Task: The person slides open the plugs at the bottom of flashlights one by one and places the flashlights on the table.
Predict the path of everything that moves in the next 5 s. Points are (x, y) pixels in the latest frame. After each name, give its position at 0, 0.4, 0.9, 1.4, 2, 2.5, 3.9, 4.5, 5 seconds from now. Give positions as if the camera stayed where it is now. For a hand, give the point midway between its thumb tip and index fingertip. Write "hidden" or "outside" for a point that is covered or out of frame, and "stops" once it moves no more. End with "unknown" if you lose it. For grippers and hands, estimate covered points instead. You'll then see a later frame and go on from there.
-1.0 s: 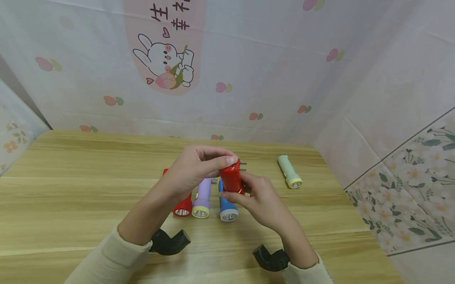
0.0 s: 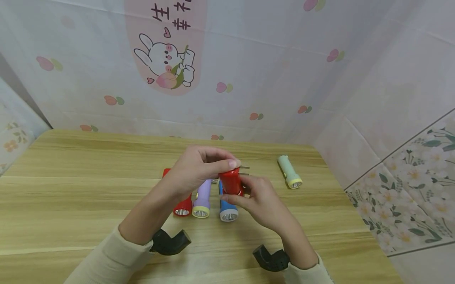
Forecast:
plain red flashlight: (232, 181) (234, 180) (237, 179) (238, 184) (239, 183) (242, 188) (252, 195) (250, 201) (248, 203)
left hand: (239, 164) (240, 163) (244, 162) (242, 159) (241, 156) (246, 164) (252, 183) stops
right hand: (224, 192) (225, 191) (227, 189) (227, 191) (233, 185) (239, 193) (253, 199) (251, 203) (250, 202)

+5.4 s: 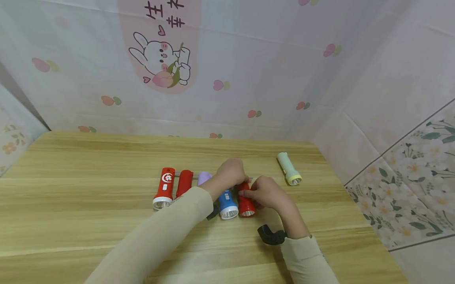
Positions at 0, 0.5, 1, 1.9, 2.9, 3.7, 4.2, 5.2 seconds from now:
plain red flashlight: (245, 198) (250, 200) (249, 199) (257, 194) stops
mint green flashlight: (289, 169) (289, 169) (289, 169) (288, 168) (291, 166) (285, 169) (284, 171) (282, 157)
left hand: (247, 181) (246, 181) (253, 177) (266, 175) (292, 169) (285, 174) (282, 173) (283, 157)
right hand: (248, 199) (250, 197) (259, 187) (292, 167) (295, 171) (288, 181) (284, 186) (283, 170)

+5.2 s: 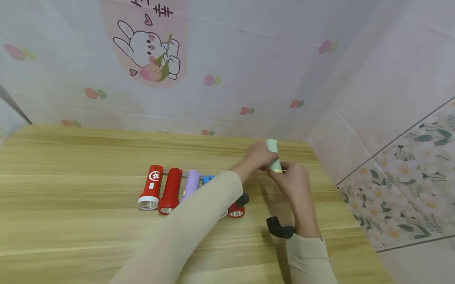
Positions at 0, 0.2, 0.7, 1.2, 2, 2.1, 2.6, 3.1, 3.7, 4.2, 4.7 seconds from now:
mint green flashlight: (274, 156) (270, 153) (263, 146) (253, 144) (240, 148) (239, 149) (228, 152) (227, 155) (227, 157) stops
left hand: (275, 156) (272, 150) (267, 143) (259, 138) (245, 143) (245, 145) (233, 148) (232, 152) (231, 152) (227, 143) (226, 143)
right hand: (274, 170) (271, 166) (263, 161) (253, 161) (241, 165) (240, 166) (229, 169) (228, 171) stops

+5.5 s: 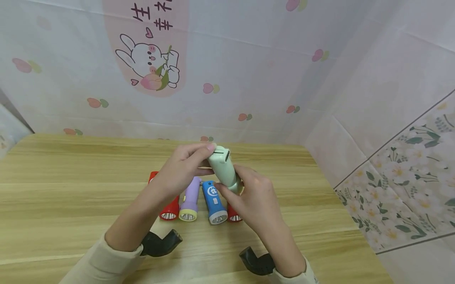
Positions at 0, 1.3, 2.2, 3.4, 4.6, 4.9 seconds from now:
left hand: (221, 150) (226, 155) (229, 154) (228, 160) (229, 164) (229, 164)

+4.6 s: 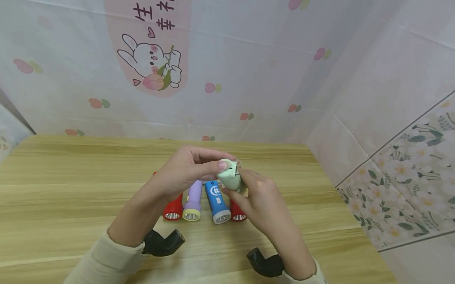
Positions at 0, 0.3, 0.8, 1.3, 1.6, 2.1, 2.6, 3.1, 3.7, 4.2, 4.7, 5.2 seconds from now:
left hand: (233, 164) (234, 164) (234, 165) (234, 165) (234, 166) (235, 166) (234, 167) (234, 169) (235, 169) (237, 169) (239, 164) (242, 171)

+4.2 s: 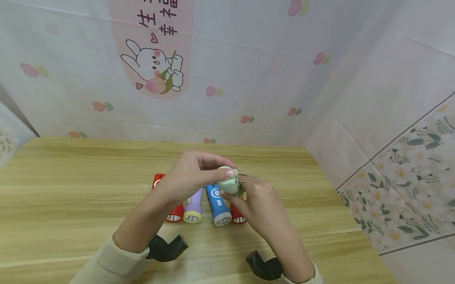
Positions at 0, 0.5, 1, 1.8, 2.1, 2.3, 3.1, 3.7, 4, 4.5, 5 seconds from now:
mint green flashlight: (230, 181) (232, 178) (233, 177) (233, 175) (232, 171) (233, 171) (240, 173) (241, 175) (247, 177) (252, 180) (263, 186)
left hand: (237, 171) (239, 166) (242, 173) (239, 168) (235, 161) (235, 161) (239, 162) (241, 163) (246, 163) (252, 165) (264, 172)
right hand: (227, 190) (232, 189) (232, 194) (233, 186) (234, 178) (233, 178) (242, 183) (243, 189) (249, 188) (252, 191) (265, 194)

